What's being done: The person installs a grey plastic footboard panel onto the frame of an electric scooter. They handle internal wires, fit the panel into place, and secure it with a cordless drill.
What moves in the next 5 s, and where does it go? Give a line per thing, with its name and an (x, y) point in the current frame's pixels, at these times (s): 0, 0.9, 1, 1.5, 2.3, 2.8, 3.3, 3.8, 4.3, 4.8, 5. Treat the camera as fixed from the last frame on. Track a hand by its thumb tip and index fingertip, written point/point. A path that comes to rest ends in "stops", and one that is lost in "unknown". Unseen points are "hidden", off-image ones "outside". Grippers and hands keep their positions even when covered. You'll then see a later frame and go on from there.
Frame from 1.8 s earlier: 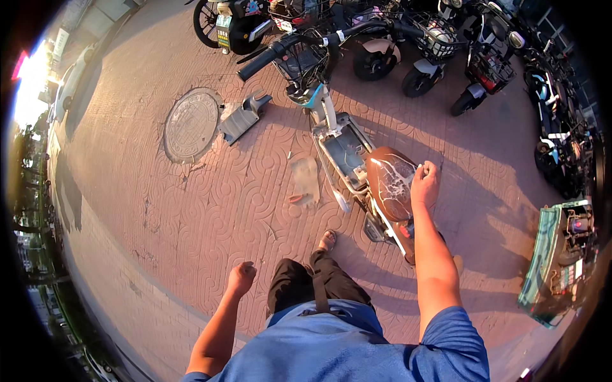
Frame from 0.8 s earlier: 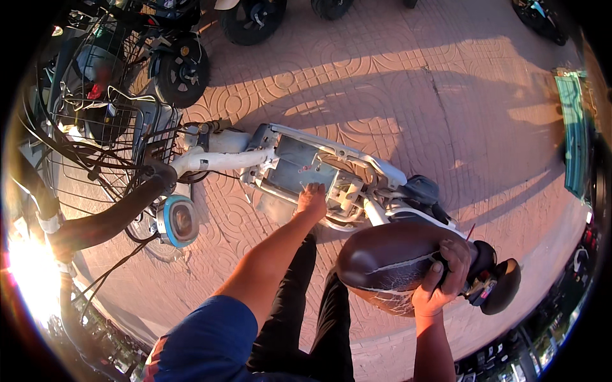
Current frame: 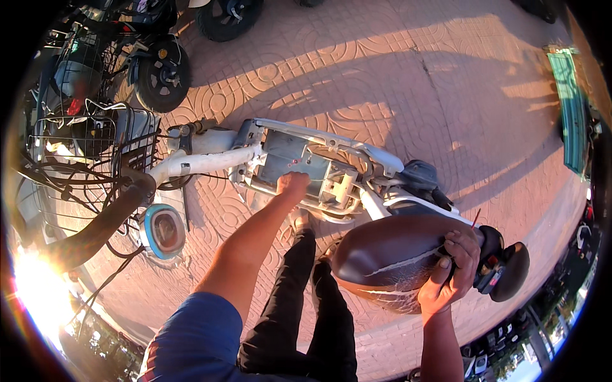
red and black cordless drill: (490, 275) (490, 275) (490, 275) (490, 275) (486, 277) (465, 282) (364, 282) (362, 233) (357, 233) (353, 223) (357, 221)
left hand: (302, 184)/(304, 184) (309, 160)/(305, 161) (310, 157)/(306, 157) (317, 149)/(313, 146) (307, 163)/(305, 157) (308, 164)/(305, 158) (311, 158)/(309, 157) (314, 162)/(313, 159) (313, 160)/(315, 158) (314, 165)/(317, 163) (313, 167)/(316, 163)
right hand: (449, 255)/(451, 243) (458, 254)/(459, 242) (456, 256)/(459, 243) (470, 264)/(485, 257) (468, 279)/(479, 267) (450, 292)/(461, 294) (349, 288)/(354, 285) (348, 241)/(354, 239) (341, 236)/(347, 238) (340, 225)/(345, 226) (341, 221)/(347, 219)

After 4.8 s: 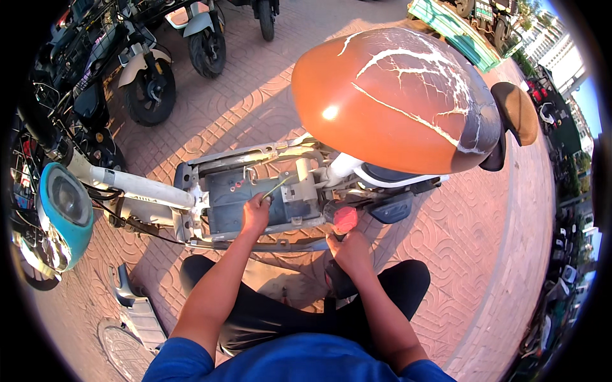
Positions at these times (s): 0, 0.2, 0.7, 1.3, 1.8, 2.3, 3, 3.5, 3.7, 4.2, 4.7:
red and black cordless drill: (342, 223) (345, 220) (342, 219) (339, 221) (344, 236) (542, 220) (504, 125) (512, 127) stops
small metal controller box with wires: (273, 194) (273, 194) (273, 194) (273, 194) (273, 194) (273, 194) (273, 194) (270, 189) (271, 188) (257, 190) (260, 198)
left hand: (268, 199)/(270, 197) (267, 199)/(269, 196) (264, 196)/(264, 190) (249, 191)/(245, 185) (246, 196)/(241, 189) (237, 198)/(234, 190) (273, 216)/(241, 196) (293, 202)/(247, 186) (296, 200)/(248, 185) (273, 205)/(231, 191) (259, 203)/(245, 203)
right hand: (330, 236)/(337, 237) (329, 233)/(334, 229) (331, 231)/(335, 226) (329, 233)/(329, 230) (328, 248)/(332, 244) (520, 223)/(527, 211) (477, 136)/(465, 112) (436, 19)/outside (394, 17)/(389, 7) (397, 23)/(391, 23) (395, 20)/(390, 22)

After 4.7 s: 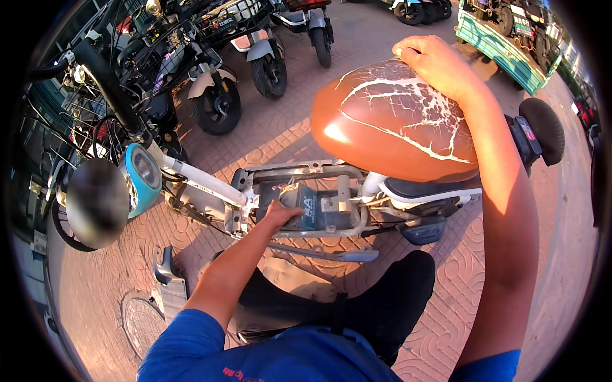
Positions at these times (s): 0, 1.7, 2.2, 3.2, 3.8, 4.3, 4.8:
beige cover sheet: (296, 280) (295, 286) (274, 269) (290, 206) stops
small metal controller box with wires: (301, 206) (210, 279) (210, 279) hidden hidden hidden hidden
left hand: (301, 212)/(290, 211) (277, 267)/(279, 254) (247, 280)/(251, 279) (265, 194)/(270, 186) (306, 267)/(301, 263) (302, 250)/(301, 245) (306, 243)/(309, 237)
right hand: (398, 50)/(400, 52) (416, 59)/(412, 51) (406, 49)/(409, 51) (401, 48)/(405, 49) (399, 56)/(405, 54) (407, 55)/(411, 54) (408, 56)/(409, 52)

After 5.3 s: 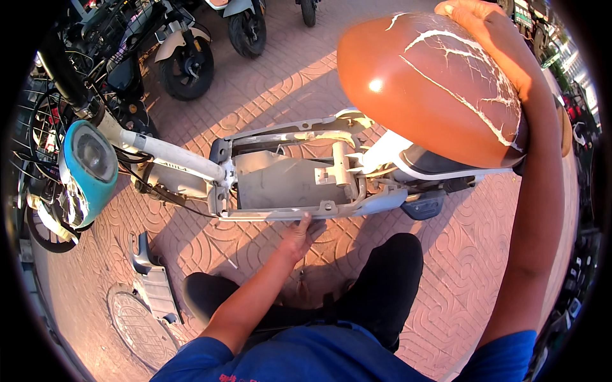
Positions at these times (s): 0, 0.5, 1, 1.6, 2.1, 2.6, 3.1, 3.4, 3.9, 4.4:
long silver side trim strip: (295, 125) (295, 125) (295, 125) (295, 125) (303, 117) (312, 133) (318, 133) stops
left hand: (312, 214)/(311, 207) (325, 215)/(325, 214) (322, 211)/(319, 218) (286, 134)/(281, 124) (287, 123)/(290, 119) (304, 145)/(302, 128) (305, 147)/(306, 129) (312, 147)/(310, 130) (311, 146)/(307, 132) (307, 150)/(304, 130)
right hand: (452, 17)/(452, 15) (470, 11)/(468, 8) (343, 224)/(340, 215) (326, 212)/(325, 210) (325, 213)/(324, 209) (325, 207)/(321, 208) (321, 215)/(320, 209) (325, 215)/(324, 207) (327, 208)/(326, 204) (321, 211)/(323, 204)

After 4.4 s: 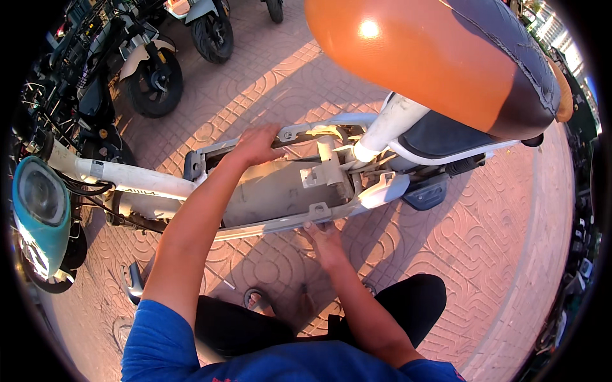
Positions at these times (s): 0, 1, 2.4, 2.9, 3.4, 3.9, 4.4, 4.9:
grey plastic footboard panel: (134, 285) (134, 285) (134, 285) (147, 317) (157, 310) (151, 294) (167, 298) (258, 251)
long silver side trim strip: (295, 131) (282, 132) (267, 141) (267, 141) (267, 141) (267, 141) (267, 141) hidden
left hand: (284, 153)/(279, 131) (271, 156)/(265, 132) (244, 227)/(250, 207) (161, 284)/(150, 282) (151, 277)/(131, 272) (178, 290)/(160, 274) (196, 308)/(149, 271) (255, 327)/(173, 276)
right hand: (310, 218)/(312, 210) (295, 238)/(288, 242) (299, 240)/(297, 230) (232, 222)/(238, 203) (262, 264)/(267, 242) (250, 295)/(243, 263) (209, 327)/(198, 288) (280, 292)/(287, 269)

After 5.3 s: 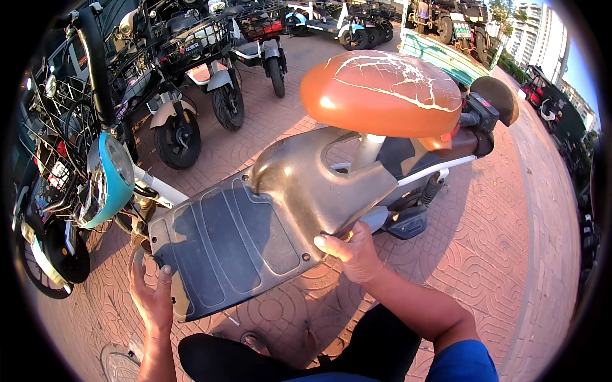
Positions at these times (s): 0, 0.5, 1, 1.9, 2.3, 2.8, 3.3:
grey plastic footboard panel: (263, 224) (235, 222) (270, 209) (282, 216) (291, 218) stops
left hand: (167, 269)/(146, 250) (158, 260)/(161, 231) (193, 213)/(202, 207) (247, 264)/(236, 228) (262, 268)/(265, 238) (239, 285)/(239, 264) (237, 319)/(236, 310)
right hand: (320, 237)/(319, 223) (337, 218)/(330, 210) (327, 211)/(330, 208) (311, 219)/(310, 200) (315, 222)/(315, 207) (325, 223)/(318, 207) (437, 153)/(436, 135)

